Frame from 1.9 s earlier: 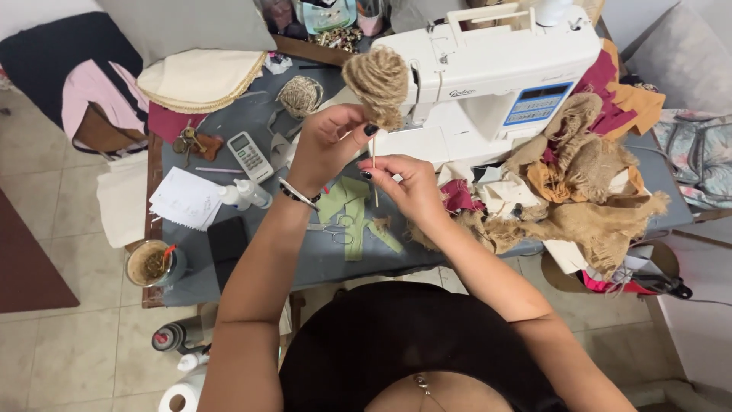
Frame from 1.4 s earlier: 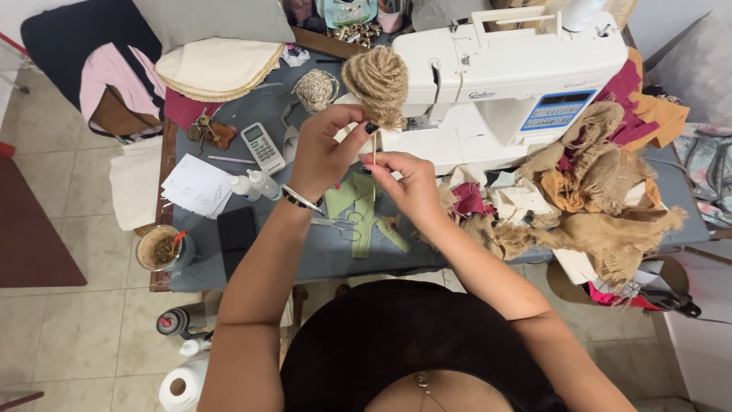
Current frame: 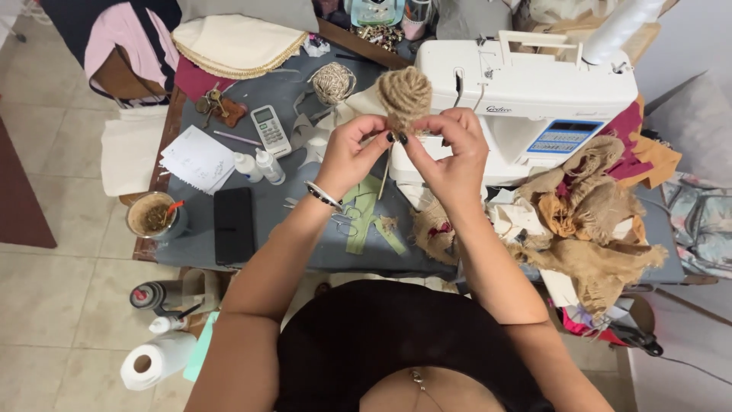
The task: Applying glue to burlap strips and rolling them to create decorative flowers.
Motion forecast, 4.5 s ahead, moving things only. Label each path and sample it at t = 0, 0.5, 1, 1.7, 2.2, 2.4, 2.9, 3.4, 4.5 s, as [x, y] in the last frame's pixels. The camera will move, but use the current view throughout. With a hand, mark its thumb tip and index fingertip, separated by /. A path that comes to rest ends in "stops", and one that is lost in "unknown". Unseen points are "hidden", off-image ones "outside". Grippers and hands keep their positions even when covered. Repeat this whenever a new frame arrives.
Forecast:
rolled burlap flower on a wooden stick: [404, 101] [414, 103] [385, 100] [379, 104] [381, 126] [378, 125] [366, 122] [353, 97] [373, 101]
left hand: [398, 134]/[393, 130] [396, 138]/[398, 130] [389, 134]/[390, 130] [377, 136]/[375, 132] [373, 154]/[371, 147] [372, 153]/[370, 145] [370, 145]/[376, 142] [365, 130]/[373, 128] [379, 134]/[376, 130]
right hand: [408, 134]/[417, 122] [411, 134]/[401, 135] [415, 137]/[417, 127] [416, 130]/[406, 131] [393, 150]/[392, 157] [407, 145]/[398, 152] [407, 143]/[393, 144] [370, 164]/[370, 152] [387, 148]/[388, 148]

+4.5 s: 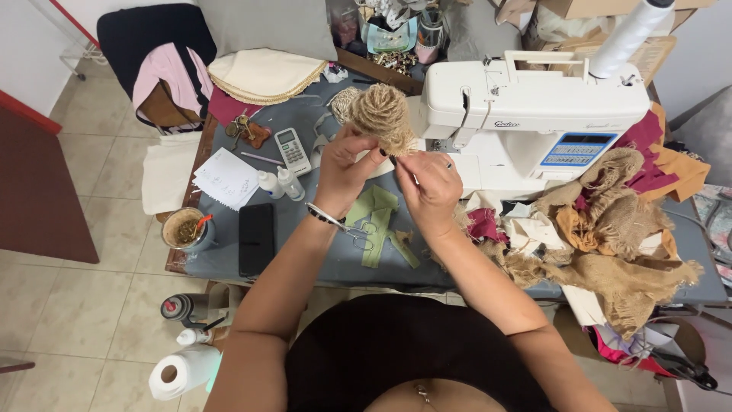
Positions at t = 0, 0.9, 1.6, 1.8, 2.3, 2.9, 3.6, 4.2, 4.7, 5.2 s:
rolled burlap flower on a wooden stick: [382, 118] [380, 107] [384, 108] [366, 104] [368, 112] [368, 102] [362, 114] [362, 141] [374, 150] [378, 153]
left hand: [388, 148]/[386, 145] [389, 147]/[396, 138] [394, 150]/[396, 156] [379, 143]/[384, 146] [381, 148]/[382, 147] [378, 145]/[379, 150] [365, 143]/[365, 135] [368, 164]/[374, 153] [375, 174]/[382, 155] [371, 172]/[381, 159]
right hand: [396, 161]/[397, 161] [398, 148]/[404, 150] [399, 150]/[405, 144] [415, 150]/[411, 136] [396, 168]/[408, 163] [389, 184]/[405, 163] [404, 199]/[408, 180] [394, 161]/[401, 142] [399, 157]/[407, 127] [404, 162]/[406, 128]

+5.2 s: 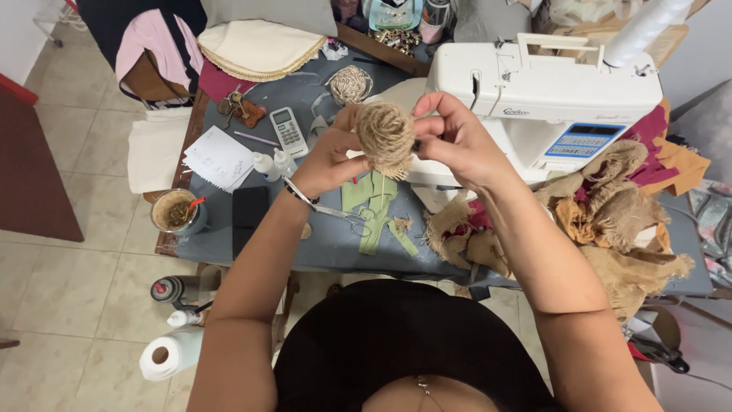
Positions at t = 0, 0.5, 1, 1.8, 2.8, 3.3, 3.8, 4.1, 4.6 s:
rolled burlap flower on a wooden stick: [385, 137] [400, 153] [364, 91] [371, 85] [336, 94] [293, 78] outside outside outside
left hand: [377, 157]/[388, 144] [385, 173]/[381, 170] [351, 124]/[347, 121] [356, 120]/[353, 116] [346, 133]/[345, 122] [292, 107]/[301, 96] [210, 53]/[204, 23] [243, 28]/[246, 17] outside
right hand: [412, 148]/[415, 112] [392, 148]/[393, 129] [390, 114]/[420, 107] [353, 118]/[365, 133] [368, 148]/[372, 134] [352, 166]/[348, 157] [342, 193]/[327, 192] [348, 209]/[363, 218] [427, 205]/[419, 201]

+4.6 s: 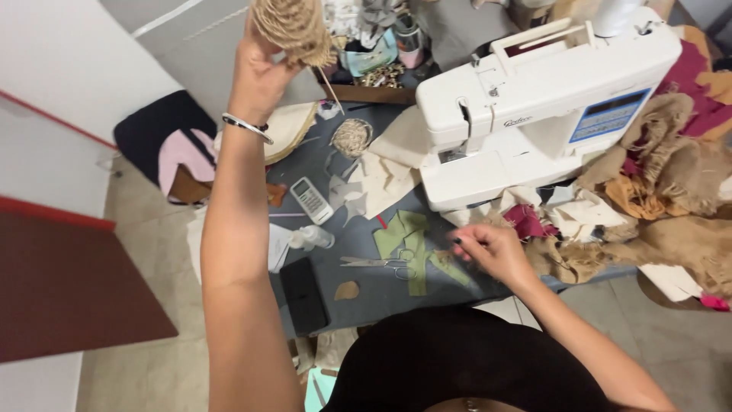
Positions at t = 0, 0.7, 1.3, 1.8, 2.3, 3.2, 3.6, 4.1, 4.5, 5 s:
rolled burlap flower on a wooden stick: [293, 25] outside outside [235, 54] [124, 108] [245, 214] [246, 256] [307, 235] [312, 248] [318, 247]
left hand: [318, 59]/outside outside outside [233, 79]/[237, 73] [115, 140]/[125, 136] [274, 235]/[266, 222] [275, 273]/[276, 261] [323, 257]/[326, 253] [318, 266]/[318, 259] [321, 275]/[321, 267]
right hand: [459, 240]/[451, 236] [503, 235]/[514, 243] [492, 231]/[488, 234] [432, 257]/[423, 252] [409, 275]/[412, 280] [378, 242]/[377, 239] [425, 255]/[436, 269] [329, 261]/[337, 251] [333, 267]/[342, 253] [332, 273]/[354, 257]

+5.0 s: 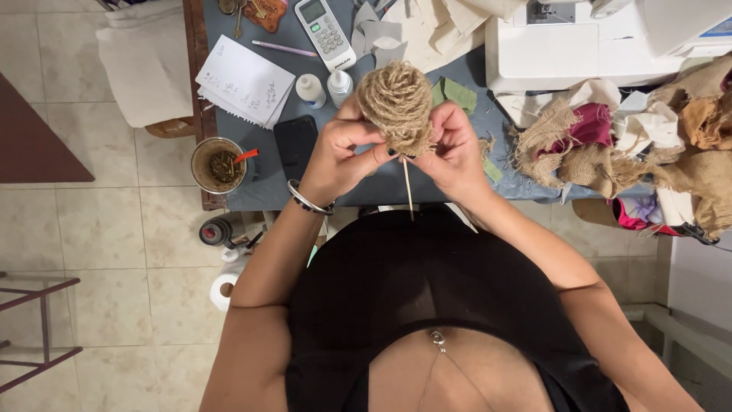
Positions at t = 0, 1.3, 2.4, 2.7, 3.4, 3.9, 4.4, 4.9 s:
rolled burlap flower on a wooden stick: [397, 108] [392, 101] [413, 58] [453, 40] [424, 74] [425, 87] [394, 68] [359, 102]
left hand: [401, 150]/[402, 137] [396, 145]/[384, 138] [405, 121]/[407, 100] [375, 104]/[379, 93] [415, 125]/[411, 121] [406, 115]/[393, 119] [396, 105]/[384, 108] [382, 145]/[400, 120]
right hand: [406, 148]/[438, 132] [404, 144]/[404, 135] [421, 103]/[418, 104] [438, 101]/[432, 109] [419, 123]/[421, 128] [419, 122]/[414, 119] [411, 139]/[408, 112] [383, 189]/[381, 159]

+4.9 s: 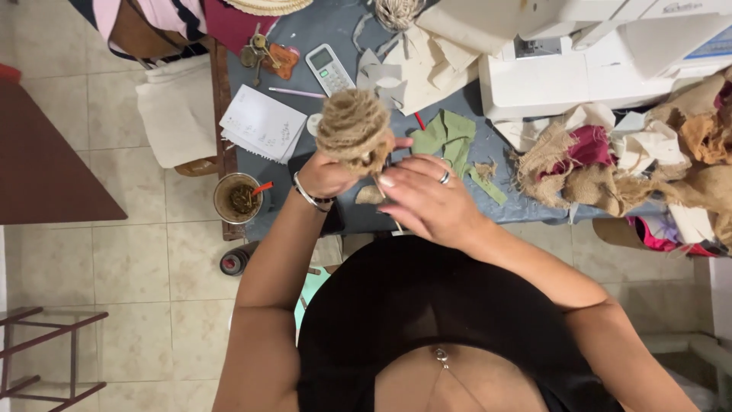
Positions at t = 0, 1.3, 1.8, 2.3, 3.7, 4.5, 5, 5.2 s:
rolled burlap flower on a wooden stick: [355, 133] [372, 112] [387, 101] [387, 92] [395, 85] [374, 58] [367, 48] [356, 52]
left hand: [377, 169]/[390, 146] [386, 140]/[387, 122] [395, 145]/[391, 133] [392, 135]/[392, 128] [386, 118]/[391, 117] [371, 105]/[376, 106] [361, 89]/[361, 85] [360, 85]/[364, 80]
right hand: [380, 209]/[376, 182] [391, 149]/[399, 140] [395, 142]/[408, 133] [396, 143]/[403, 132] [405, 121]/[413, 118] [378, 154]/[382, 113] [378, 80]/[391, 67] [385, 78]/[388, 77]

